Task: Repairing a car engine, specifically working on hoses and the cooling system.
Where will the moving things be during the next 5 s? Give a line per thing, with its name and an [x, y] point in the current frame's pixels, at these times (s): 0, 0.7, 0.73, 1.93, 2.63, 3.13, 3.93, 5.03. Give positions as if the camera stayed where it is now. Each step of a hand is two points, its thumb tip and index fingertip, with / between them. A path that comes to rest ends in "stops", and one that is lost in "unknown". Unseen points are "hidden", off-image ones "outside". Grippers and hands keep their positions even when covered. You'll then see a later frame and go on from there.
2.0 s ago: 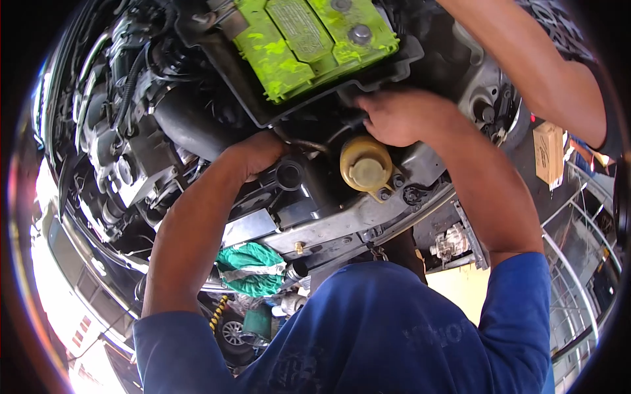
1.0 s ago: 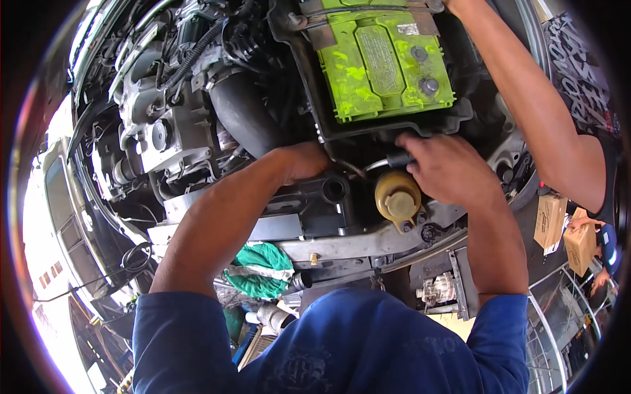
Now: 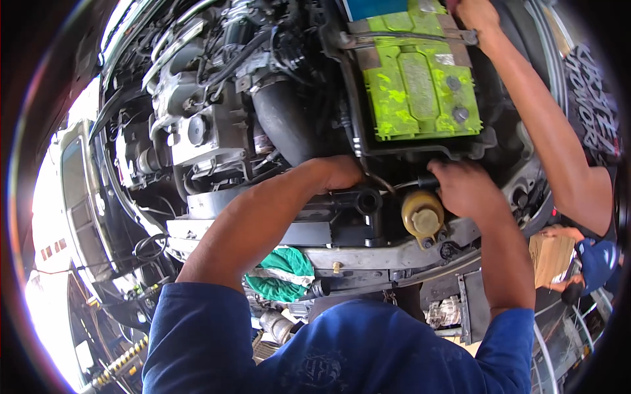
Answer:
right hand: [441, 185]/[435, 163] [444, 184]/[433, 164] [444, 183]/[433, 163] [453, 187]/[446, 172] [453, 187]/[451, 177] [440, 189]/[437, 181] [438, 182]/[435, 177] [438, 182]/[431, 171]

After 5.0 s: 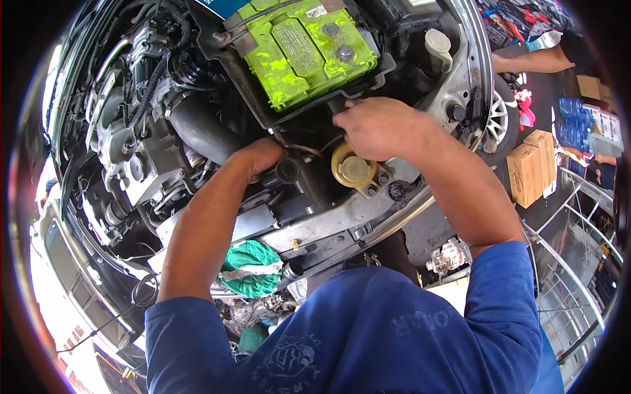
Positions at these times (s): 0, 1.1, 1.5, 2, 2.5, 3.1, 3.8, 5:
right hand: [363, 129]/[354, 122] [373, 121]/[365, 116] [376, 120]/[369, 115] [376, 123]/[373, 121] [371, 125]/[366, 120] [367, 126]/[364, 118] [373, 126]/[371, 124] [373, 127]/[371, 125]

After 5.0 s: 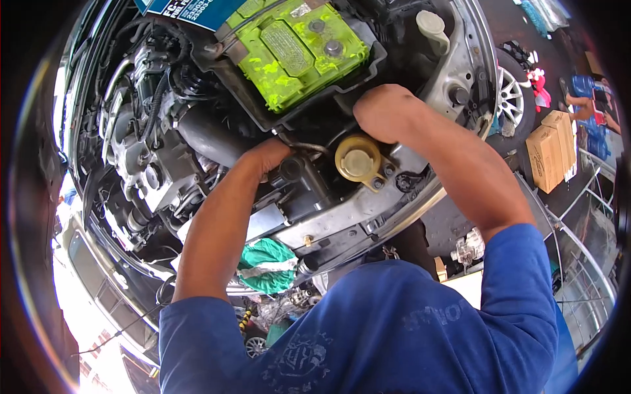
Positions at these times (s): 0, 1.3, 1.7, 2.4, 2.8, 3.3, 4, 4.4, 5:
right hand: [376, 119]/[375, 116] [366, 125]/[364, 123] [376, 120]/[363, 111] [368, 124]/[367, 121] [378, 125]/[375, 120] stops

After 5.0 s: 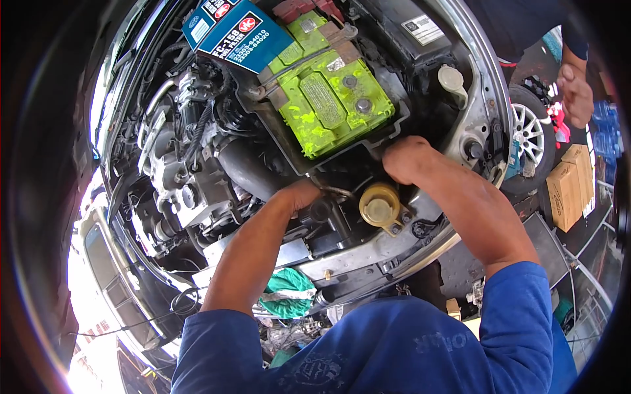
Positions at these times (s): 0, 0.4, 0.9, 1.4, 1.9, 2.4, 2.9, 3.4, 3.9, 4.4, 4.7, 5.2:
ratchet wrench with black grip and socket: [360, 185] [362, 182] [359, 181] [361, 185] [354, 184] [362, 179] [361, 176] [375, 172] [419, 161] [333, 240] [249, 273] [245, 224]
left hand: [330, 193]/[334, 196] [331, 195]/[334, 198] [328, 195]/[332, 198] [330, 193]/[336, 196] [325, 198]/[332, 195] [327, 198]/[332, 192] [315, 188]/[318, 185] [322, 188]/[327, 185] [314, 187]/[324, 187] [269, 254]/[285, 242] [260, 272]/[270, 263] [237, 238]/[232, 229]
right hand: [404, 172]/[400, 167] [407, 170]/[405, 168] [397, 170]/[392, 163] [391, 167]/[389, 164] [390, 174]/[389, 172] [394, 174]/[392, 171] [395, 173]/[389, 171] [413, 182]/[407, 173] [452, 180]/[457, 166] [382, 278]/[375, 255] [324, 279]/[325, 259] [326, 190]/[337, 175]

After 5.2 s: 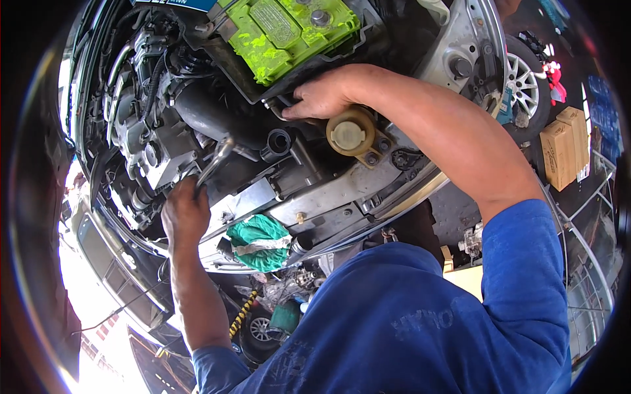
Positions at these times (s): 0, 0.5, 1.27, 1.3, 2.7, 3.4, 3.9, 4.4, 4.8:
ratchet wrench with black grip and socket: [207, 172] hidden hidden hidden [238, 155] [235, 167] [241, 165] stops
left hand: [200, 189]/[194, 179] [255, 164]/[254, 152] [257, 167]/[257, 156] [256, 168]/[256, 157] [237, 165]/[236, 154] [241, 174]/[241, 161] stops
right hand: [288, 121]/[304, 106] [273, 137]/[293, 121] [267, 140]/[291, 128] [267, 139]/[291, 128] [268, 135]/[303, 122] [263, 136]/[297, 122] [263, 135]/[298, 123] [263, 136]/[298, 121] [265, 138]/[303, 122]

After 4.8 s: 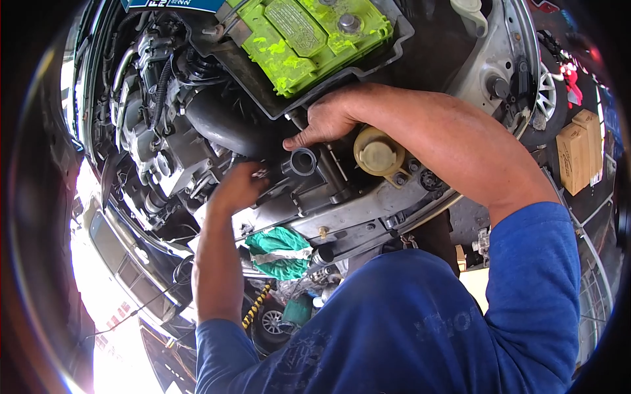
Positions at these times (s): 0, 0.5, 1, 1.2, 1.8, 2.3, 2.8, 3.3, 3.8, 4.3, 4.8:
ratchet wrench with black grip and socket: [260, 173] [241, 180] [250, 178] [263, 173] [253, 178] [267, 169] [243, 179] [242, 178] [242, 183] hidden hidden
left hand: [263, 183]/[261, 170] [258, 184]/[255, 170] [262, 181]/[256, 169] [267, 181]/[261, 169] [263, 182]/[258, 170] [270, 178]/[265, 164] [259, 183]/[255, 173] [258, 186]/[255, 171] [259, 190]/[255, 176] [279, 186]/[278, 171] [275, 181]/[273, 171]

